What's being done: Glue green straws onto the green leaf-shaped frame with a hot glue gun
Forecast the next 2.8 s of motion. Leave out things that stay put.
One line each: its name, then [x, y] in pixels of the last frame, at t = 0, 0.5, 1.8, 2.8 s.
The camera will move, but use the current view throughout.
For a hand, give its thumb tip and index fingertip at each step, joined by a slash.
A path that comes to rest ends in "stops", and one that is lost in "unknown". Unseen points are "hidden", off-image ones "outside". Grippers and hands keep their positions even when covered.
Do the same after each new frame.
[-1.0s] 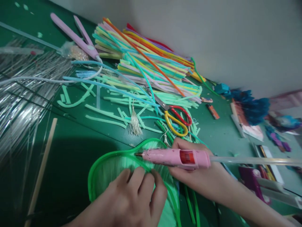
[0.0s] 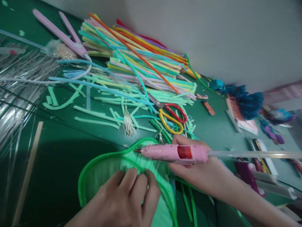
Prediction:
pink hot glue gun: [175, 153] [177, 150] [183, 148] [190, 150]
right hand: [175, 160]/[186, 160] [175, 155]/[185, 156] [179, 151]/[191, 154] [190, 153]/[204, 158]

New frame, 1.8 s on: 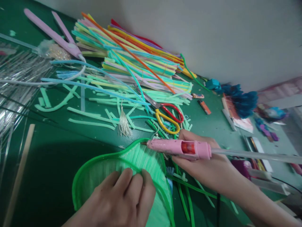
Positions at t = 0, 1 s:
pink hot glue gun: [179, 148] [186, 149]
right hand: [175, 151]/[186, 154] [186, 152]/[199, 157]

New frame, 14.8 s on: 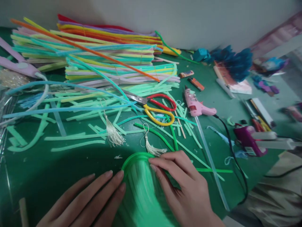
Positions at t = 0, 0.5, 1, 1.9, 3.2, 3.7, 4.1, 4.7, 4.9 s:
green leaf-shaped frame: [138, 202] [143, 203] [144, 203] [144, 203] [142, 205] [142, 205] [143, 205] [144, 202] [143, 199]
right hand: [157, 164]/[149, 162] [159, 163]/[149, 161] [157, 164]/[148, 161] [163, 171]/[155, 168] [162, 171]/[152, 168] stops

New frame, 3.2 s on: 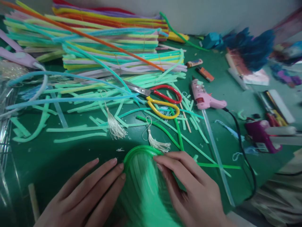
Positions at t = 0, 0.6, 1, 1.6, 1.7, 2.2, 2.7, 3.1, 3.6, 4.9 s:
green leaf-shaped frame: [143, 197] [144, 197] [144, 197] [145, 194] [144, 192] [147, 189] [146, 188] [147, 188] [147, 189] [150, 190]
left hand: [120, 201]/[128, 180] [125, 197]/[130, 171] [125, 195]/[137, 173] [126, 198]/[137, 161] [131, 189]/[141, 155] [131, 184]/[146, 157] unknown
right hand: [165, 165]/[154, 161] [164, 166]/[154, 161] [164, 165]/[154, 160] [164, 165]/[153, 159] [164, 165]/[153, 160] [163, 167]/[154, 159] [165, 166]/[153, 158] [164, 165]/[152, 159] [167, 168]/[157, 162] [172, 166]/[165, 164]

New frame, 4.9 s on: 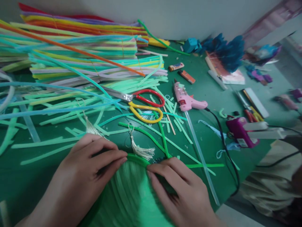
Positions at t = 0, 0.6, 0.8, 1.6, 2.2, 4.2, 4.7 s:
green leaf-shaped frame: [129, 202] [131, 202] [132, 203] [131, 203] [135, 214] [169, 224] outside
left hand: [126, 155]/[128, 155] [125, 155]/[128, 155] [124, 155]/[128, 154] [125, 153]/[129, 154] [131, 175]/[123, 169] unknown
right hand: [155, 172]/[148, 171] [160, 176]/[153, 177] [167, 178]/[159, 175] [164, 178]/[155, 178] [161, 182]/[156, 181] [225, 157]/[183, 137] [210, 158]/[173, 134]

